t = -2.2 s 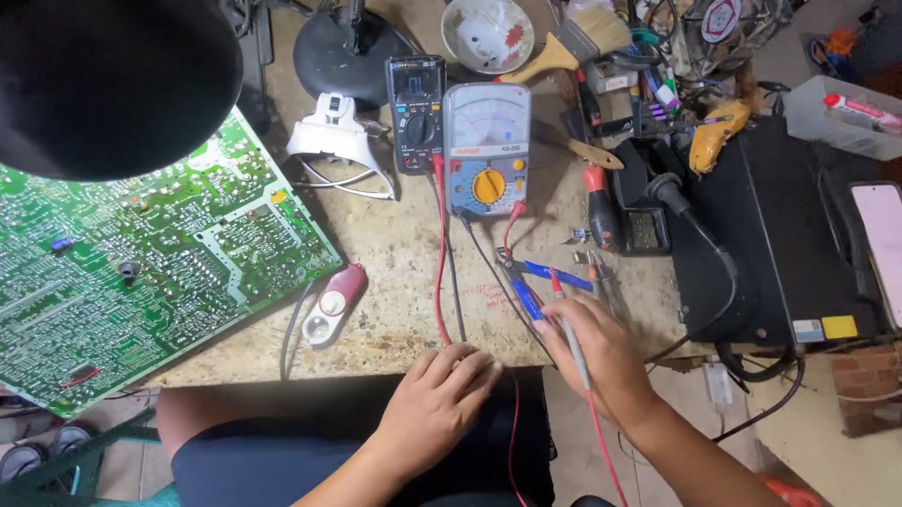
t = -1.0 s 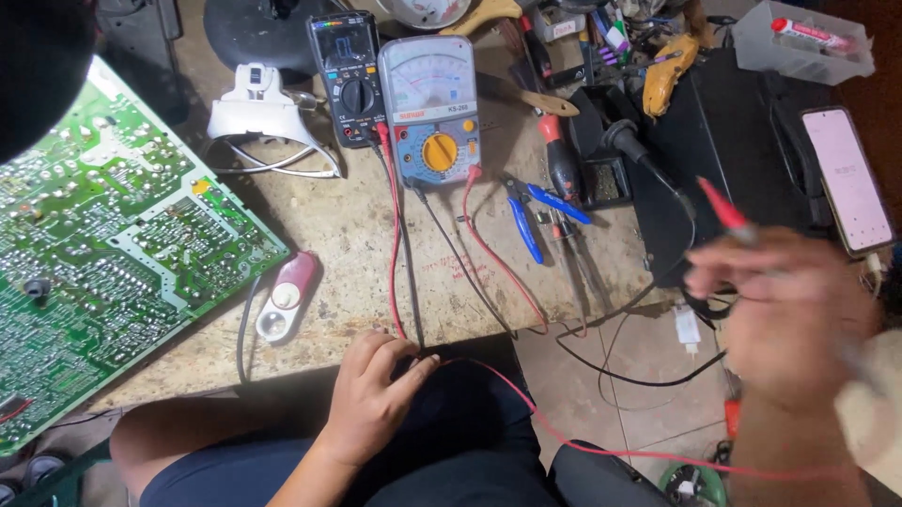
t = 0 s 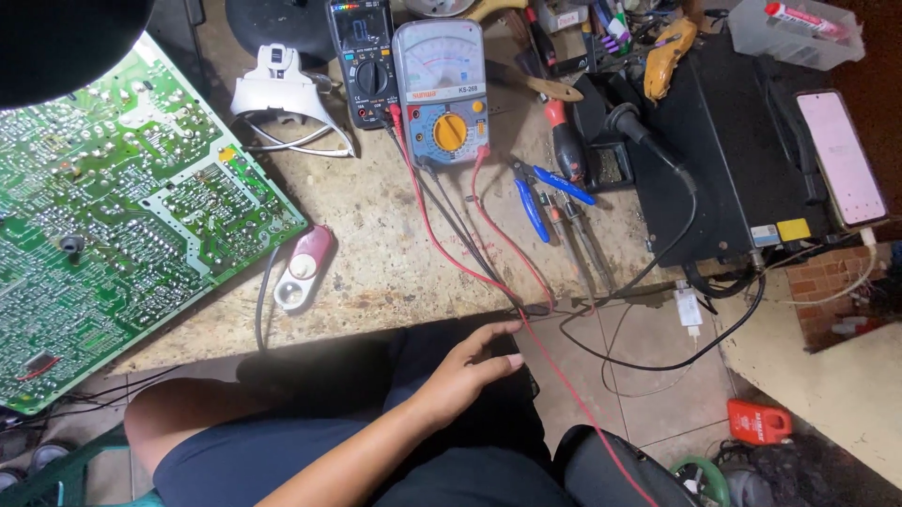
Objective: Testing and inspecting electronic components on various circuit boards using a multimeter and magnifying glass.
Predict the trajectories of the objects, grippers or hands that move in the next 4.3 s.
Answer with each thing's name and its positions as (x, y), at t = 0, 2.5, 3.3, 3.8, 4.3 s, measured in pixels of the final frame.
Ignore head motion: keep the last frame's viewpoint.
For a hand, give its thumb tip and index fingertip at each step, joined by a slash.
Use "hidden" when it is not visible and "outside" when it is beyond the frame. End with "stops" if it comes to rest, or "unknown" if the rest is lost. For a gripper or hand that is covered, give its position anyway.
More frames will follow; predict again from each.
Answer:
red-tipped multimeter probe: hidden hidden (424, 340) (422, 205) (355, 249)
black-tipped multimeter probe: hidden hidden (404, 325) (329, 292) (291, 365)
left hand: (517, 361)/(521, 324) (466, 380)/(462, 391) (427, 377)/(419, 329) (348, 280)/(337, 261) (310, 342)/(303, 315)

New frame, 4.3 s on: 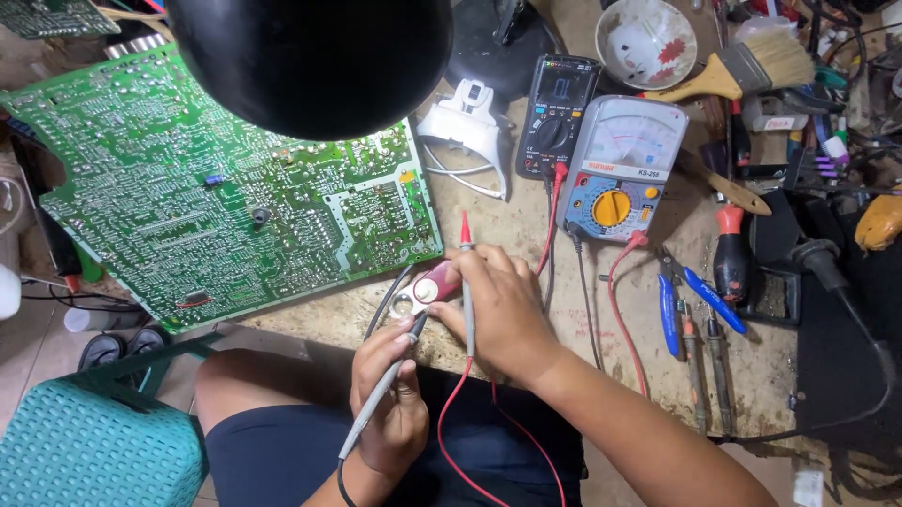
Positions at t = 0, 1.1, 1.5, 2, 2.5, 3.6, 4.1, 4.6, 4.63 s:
red-tipped multimeter probe: (468, 287) (627, 332) (557, 297) (559, 288) stops
black-tipped multimeter probe: (382, 387) (479, 329) (439, 330) (409, 293) stops
small pink and white loupe: (426, 292) (617, 286) (626, 304) stops
left hand: (406, 372)/(407, 342) (478, 309)/(490, 289) (461, 312)/(474, 283) (439, 292)/(440, 281) stops
right hand: (434, 311)/(450, 277) (592, 325)/(596, 295) (523, 282)/(526, 254) (515, 290)/(516, 280) stops

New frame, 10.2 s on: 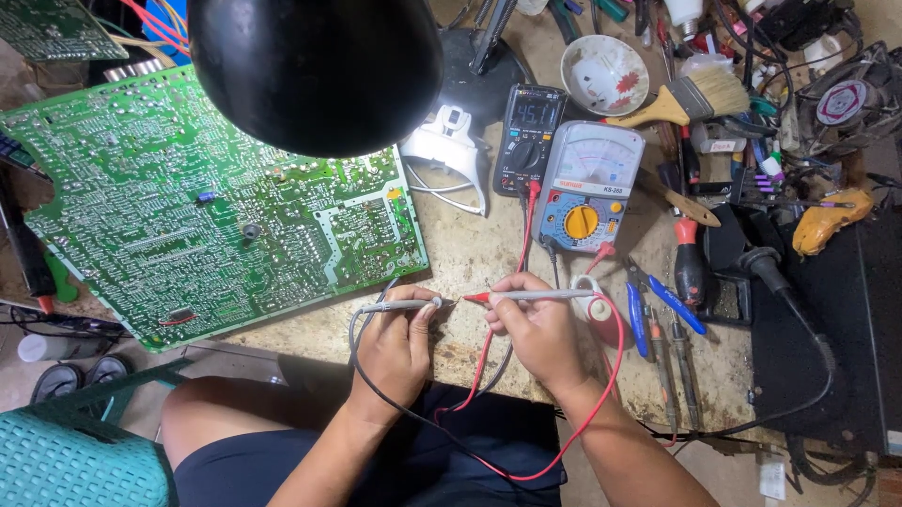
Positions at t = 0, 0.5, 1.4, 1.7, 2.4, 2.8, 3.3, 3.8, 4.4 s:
red-tipped multimeter probe: (531, 294) (531, 296) (533, 298) (540, 297) (570, 368) (537, 349) (548, 342) stops
black-tipped multimeter probe: (402, 304) (403, 305) (399, 307) (400, 320) (542, 314) (531, 299) stops
white handheld magnifying glass: hidden hidden hidden hidden outside outside outside (258, 284) (343, 269)
left hand: (432, 303)/(431, 297) (432, 303)/(430, 297) (428, 304)/(426, 296) (427, 317)/(430, 301) (455, 346)/(447, 324) (91, 347)/(59, 342) outside (269, 324)/(207, 306) (346, 302)/(291, 284)
right hand: (494, 298)/(492, 291) (495, 298)/(494, 291) (494, 300)/(493, 292) (505, 296)/(502, 288) (540, 364)/(539, 349) (561, 353)/(521, 338) (524, 348)/(523, 316) stops

